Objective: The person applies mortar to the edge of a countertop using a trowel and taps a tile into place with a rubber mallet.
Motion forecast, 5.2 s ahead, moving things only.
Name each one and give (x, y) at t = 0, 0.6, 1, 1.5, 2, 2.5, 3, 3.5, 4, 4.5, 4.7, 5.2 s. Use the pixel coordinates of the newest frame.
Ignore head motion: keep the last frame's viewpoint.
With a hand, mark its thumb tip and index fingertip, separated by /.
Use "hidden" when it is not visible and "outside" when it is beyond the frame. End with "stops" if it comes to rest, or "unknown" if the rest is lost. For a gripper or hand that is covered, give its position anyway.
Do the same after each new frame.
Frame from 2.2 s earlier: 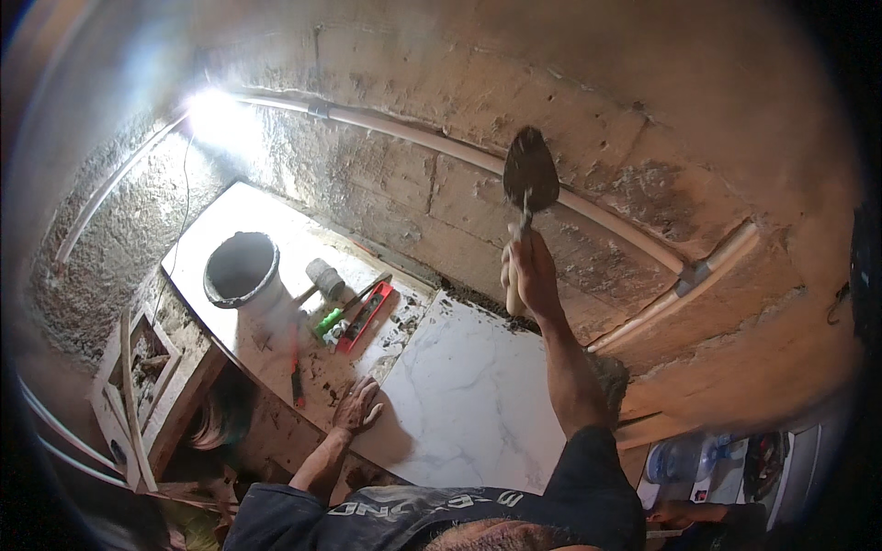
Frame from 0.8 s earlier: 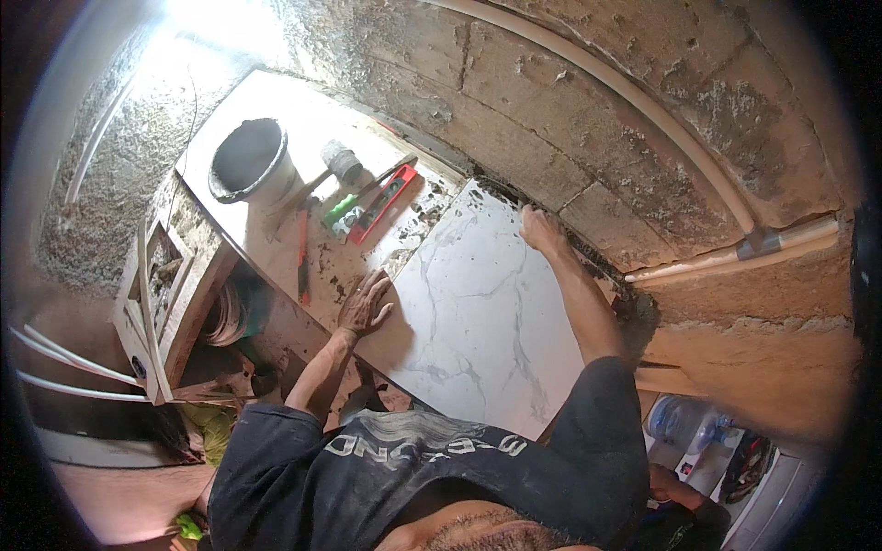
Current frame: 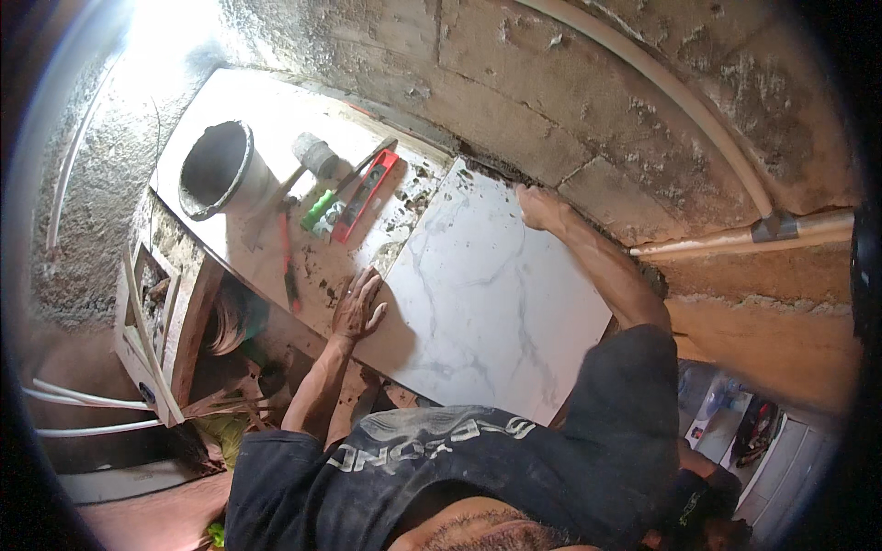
pointed trowel with wooden handle: (520, 193) (594, 242) (511, 183) (561, 211) (628, 258) (630, 282) (598, 238) (628, 261) (630, 267) (625, 256) (600, 236) (629, 260)
left hand: (385, 306)/(378, 277) (381, 306)/(377, 276) (377, 304)/(373, 275) (378, 303)/(375, 275) (376, 301)/(373, 275) (378, 303)/(375, 276) (380, 303)/(377, 276) (383, 305)/(379, 277) (388, 314)/(383, 284) (392, 325)/(390, 292) (392, 326)/(391, 293) (390, 318)/(386, 287)
right hand: (528, 207)/(525, 195) (601, 258)/(595, 242) (532, 202)/(525, 194) (576, 235)/(571, 215) (636, 283)/(636, 263) (634, 297)/(638, 270) (607, 256)/(605, 234) (624, 279)/(626, 265) (630, 299)/(636, 281) (631, 288)/(632, 284) (613, 268)/(613, 255) (629, 284)/(632, 279)

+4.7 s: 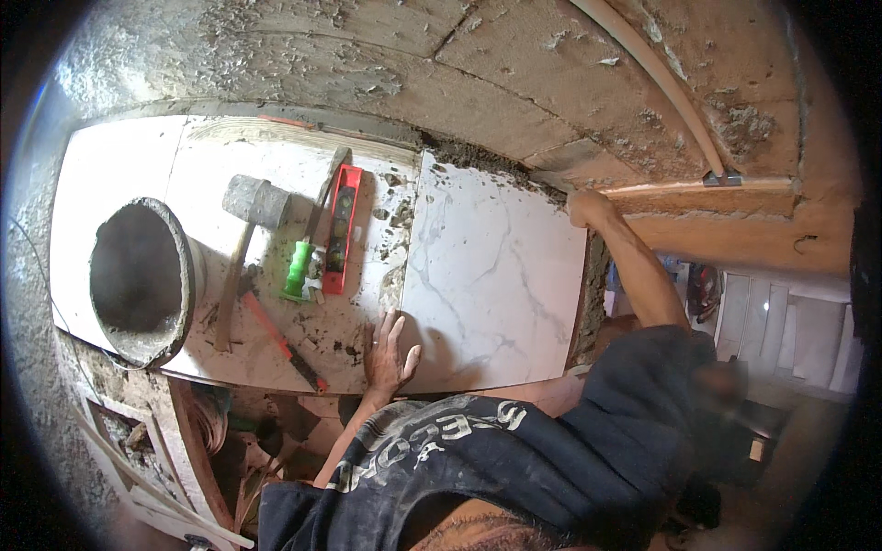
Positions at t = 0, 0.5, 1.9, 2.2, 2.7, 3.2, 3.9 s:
pointed trowel with wooden handle: (562, 190) (585, 201) (568, 196) (542, 178) (484, 160) (461, 160) (565, 244)
right hand: (583, 218)/(576, 203) (592, 222)/(590, 216) (591, 220)/(590, 217) (564, 205)/(564, 205) (516, 181)/(518, 180) (487, 192)/(483, 188) (555, 246)/(552, 252)

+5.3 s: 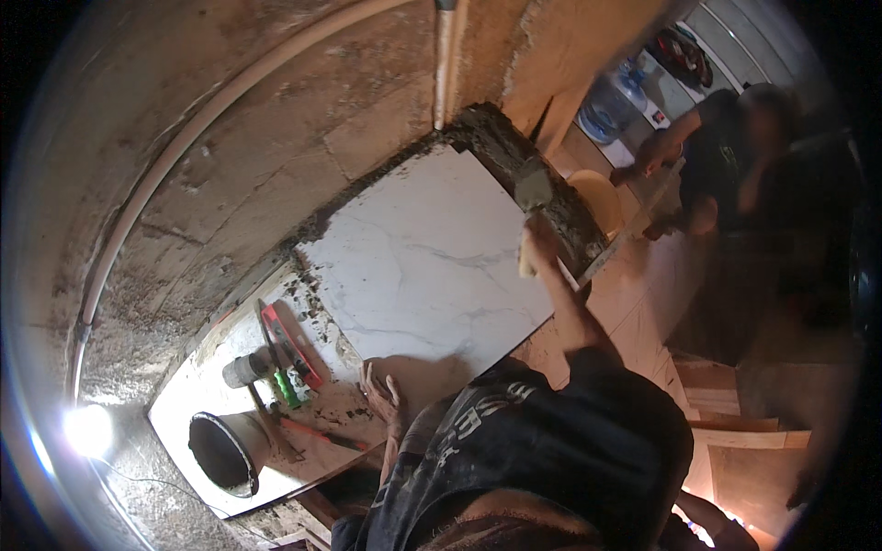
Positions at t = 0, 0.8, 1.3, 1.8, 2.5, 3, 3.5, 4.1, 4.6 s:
pointed trowel with wooden handle: (532, 207) (561, 201) (577, 207) (548, 223) (505, 185) (369, 176) (381, 192) (387, 187) (321, 250)
left hand: (389, 376)/(370, 365) (377, 371)/(356, 364) (368, 386)/(348, 380) (375, 382)/(353, 375) (392, 385)/(360, 372) (391, 382)/(366, 370) unknown
right hand: (524, 228)/(531, 223) (565, 226)/(568, 212) (578, 231)/(580, 219) (543, 223)/(547, 220) (533, 188)/(527, 192) (399, 195)/(386, 180) (403, 205)/(406, 203) (394, 196)/(399, 192) (351, 254)/(353, 252)

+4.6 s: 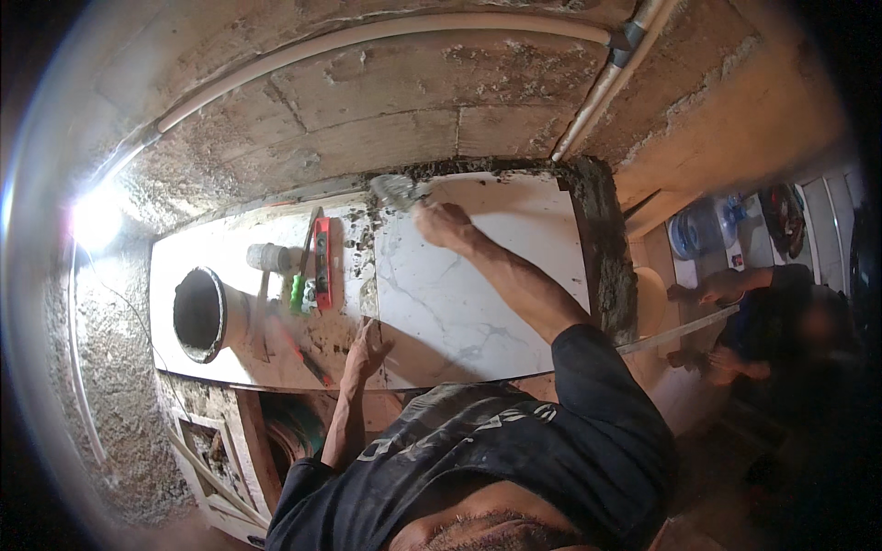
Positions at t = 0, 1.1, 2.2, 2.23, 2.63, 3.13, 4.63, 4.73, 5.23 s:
pointed trowel with wooden handle: (404, 198) (576, 203) (584, 214) (582, 209) (532, 207) (485, 202) (553, 195) (569, 192) (553, 187)
right hand: (427, 217)/(428, 216) (572, 224)/(580, 224) (602, 222)/(600, 228) (594, 218)/(592, 223) (552, 226)/(555, 217) (507, 220)/(510, 214) (550, 200)/(555, 202) (569, 196)/(571, 201) (544, 198)/(552, 199)

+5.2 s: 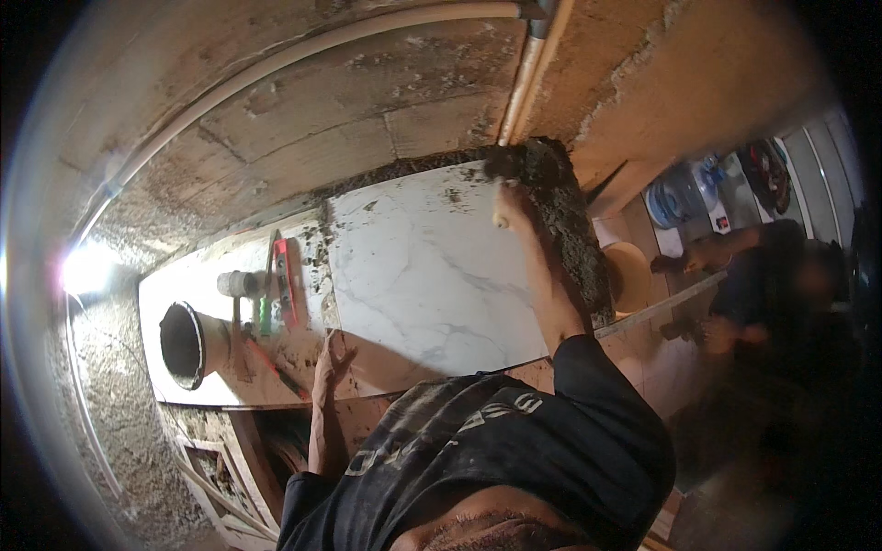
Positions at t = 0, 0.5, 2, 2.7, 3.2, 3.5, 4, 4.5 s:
pointed trowel with wooden handle: (503, 175) (582, 176) (425, 211) (485, 183) (594, 223) (587, 223) (578, 206) (589, 199)
right hand: (494, 188)/(505, 187) (584, 183)/(588, 181) (446, 223)/(453, 218) (489, 194)/(497, 190) (594, 239)/(600, 235) (587, 234)/(591, 226) (577, 233)/(582, 221) (585, 223)/(590, 213)

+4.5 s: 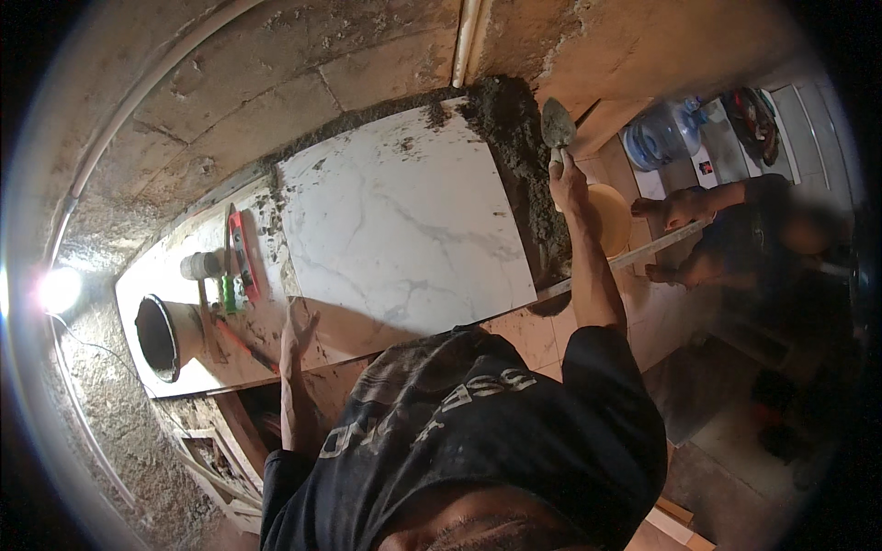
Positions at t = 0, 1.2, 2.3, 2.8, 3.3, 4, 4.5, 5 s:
pointed trowel with wooden handle: (558, 138) (431, 154) (388, 143) (405, 136) (336, 156) (297, 208) (301, 213) (291, 199)
left hand: (316, 315)/(298, 298) (330, 313)/(307, 295) (329, 293)/(317, 276) stops
right hand: (554, 163)/(561, 153) (440, 161)/(448, 162) (385, 152)/(392, 158) (414, 151)/(425, 137) (354, 172)/(357, 156) (317, 222)/(324, 209) (320, 214)/(325, 199) (309, 203)/(317, 188)

